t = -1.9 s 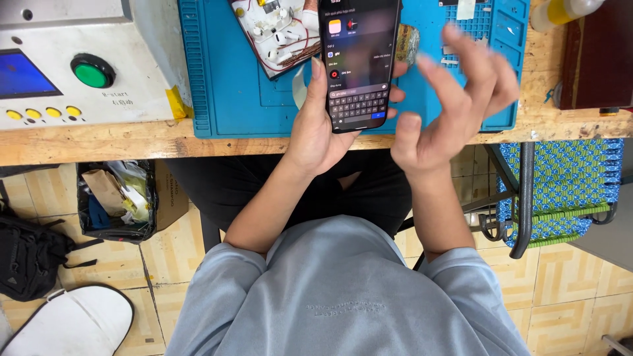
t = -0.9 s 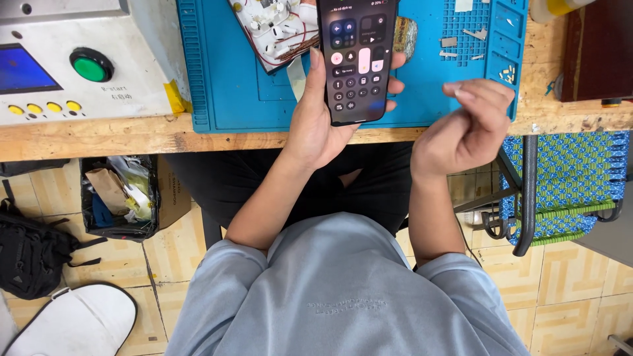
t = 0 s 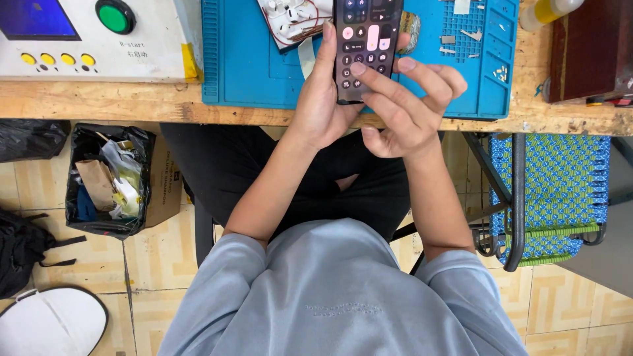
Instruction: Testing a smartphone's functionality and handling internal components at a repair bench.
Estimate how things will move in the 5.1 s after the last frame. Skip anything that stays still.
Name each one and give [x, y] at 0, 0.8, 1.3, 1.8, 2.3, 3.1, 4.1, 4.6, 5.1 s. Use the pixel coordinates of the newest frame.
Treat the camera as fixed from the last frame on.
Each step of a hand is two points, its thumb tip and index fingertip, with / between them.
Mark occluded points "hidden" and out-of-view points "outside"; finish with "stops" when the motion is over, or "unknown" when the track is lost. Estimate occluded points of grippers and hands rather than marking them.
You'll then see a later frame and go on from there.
left hand: [326, 25]/[392, 27] [325, 27]/[392, 30] [326, 30]/[392, 34] [324, 31]/[395, 30] [326, 33]/[393, 32] [326, 34]/[393, 36] [328, 36]/[391, 26] [328, 36]/[386, 29] [330, 38]/[375, 27]
right hand: [366, 130]/[365, 94] [355, 137]/[361, 96] [354, 133]/[357, 90] [411, 153]/[404, 115] [396, 156]/[391, 121] [380, 146]/[378, 108] [405, 133]/[400, 103] [398, 93]/[398, 71] [347, 88]/[362, 47]

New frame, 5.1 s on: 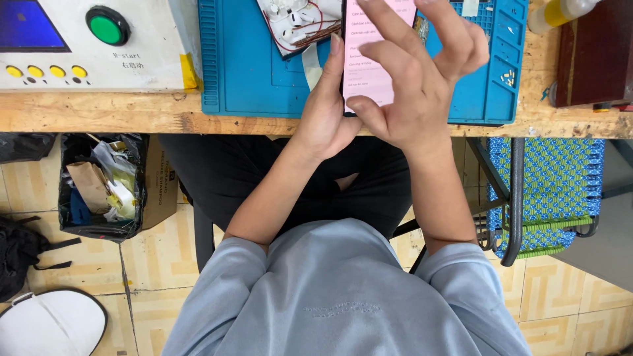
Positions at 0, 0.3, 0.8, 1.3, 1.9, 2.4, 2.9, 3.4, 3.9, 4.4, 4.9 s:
black smartphone: [378, 44] [380, 45] [376, 45] [376, 47] [375, 47] [379, 49] [391, 82] [389, 98] [397, 107] [402, 117] [404, 121]
left hand: [334, 41]/[381, 28] [339, 44]/[403, 33] [333, 42]/[387, 32] [336, 41]/[400, 36] [336, 37]/[394, 29] [340, 42]/[405, 40] [352, 83]/[381, 67] [350, 101]/[389, 92] [354, 106]/[403, 101] [358, 116]/[402, 107] [357, 121]/[402, 114]
right hand: [356, 100]/[371, 53] [422, 127]/[434, 110] [373, 107]/[412, 72] [393, 104]/[427, 69] [399, 103]/[416, 69] [450, 85]/[462, 44] [468, 90]/[441, 31] [456, 86]/[437, 24] [470, 97]/[445, 36] [442, 126]/[453, 52] [442, 136]/[455, 58]

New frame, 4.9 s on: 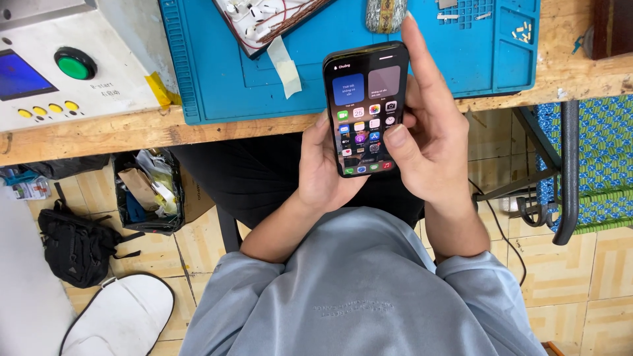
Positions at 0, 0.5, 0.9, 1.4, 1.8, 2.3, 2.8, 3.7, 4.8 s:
black smartphone: [367, 110] [364, 111] [363, 116] [398, 127] [401, 127] [387, 114] [381, 117] [361, 122] [360, 116]
left hand: [326, 113]/[374, 99] [324, 102]/[370, 91] [323, 111]/[366, 96] [360, 125]/[387, 108] [365, 129]/[398, 103] [350, 117]/[373, 96] [339, 115]/[363, 104] [320, 107]/[366, 88] [319, 103]/[363, 84]
right hand: [390, 129]/[414, 29] [382, 127]/[404, 32] [387, 132]/[400, 40] [439, 143]/[458, 42] [413, 155]/[464, 49] [343, 140]/[417, 55] [345, 147]/[428, 85] [338, 145]/[402, 98] [337, 146]/[401, 92]

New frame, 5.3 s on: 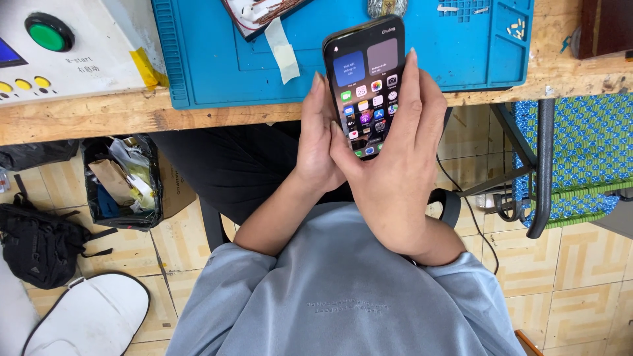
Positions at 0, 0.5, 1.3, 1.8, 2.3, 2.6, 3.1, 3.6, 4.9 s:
black smartphone: [365, 89] [345, 31] [343, 40] [348, 39] [356, 40] [354, 39] [347, 32] [349, 15] [314, 19]
left hand: [318, 78]/[363, 58] [300, 15]/outside [297, 24]/[369, 6] [303, 22]/[373, 4] [311, 30]/[379, 21] [306, 29]/[374, 23] [303, 15]/[375, 5] outside outside
right hand: [341, 127]/[418, 57] [358, 133]/[361, 62] [358, 150]/[353, 86] [409, 117]/[408, 50] [405, 115]/[394, 63] [401, 91]/[387, 38] [428, 128]/[409, 86] [538, 70]/[490, 59] [459, 34]/[404, 55]

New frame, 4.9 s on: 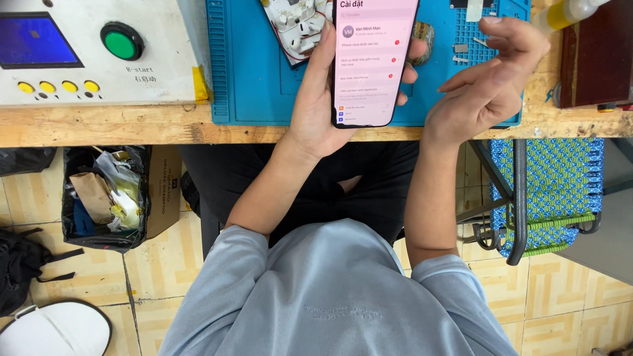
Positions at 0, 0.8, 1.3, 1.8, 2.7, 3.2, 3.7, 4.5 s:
black smartphone: [372, 55] [371, 55] [374, 58] [374, 58] [370, 54] [371, 55] [368, 54] [387, 107]
left hand: [326, 31]/[404, 24] [325, 29]/[405, 27] [329, 35]/[406, 29] [329, 33]/[404, 26] [326, 32]/[392, 16] [327, 33]/[402, 24] [324, 33]/[396, 18] [396, 26]/[419, 98]
right hand: [512, 78]/[443, 93] [410, 175]/[411, 128] [396, 183]/[402, 152] [466, 320]/[472, 306] [387, 137]/[398, 60] [408, 150]/[421, 94] [406, 143]/[417, 92] [416, 132]/[420, 67]

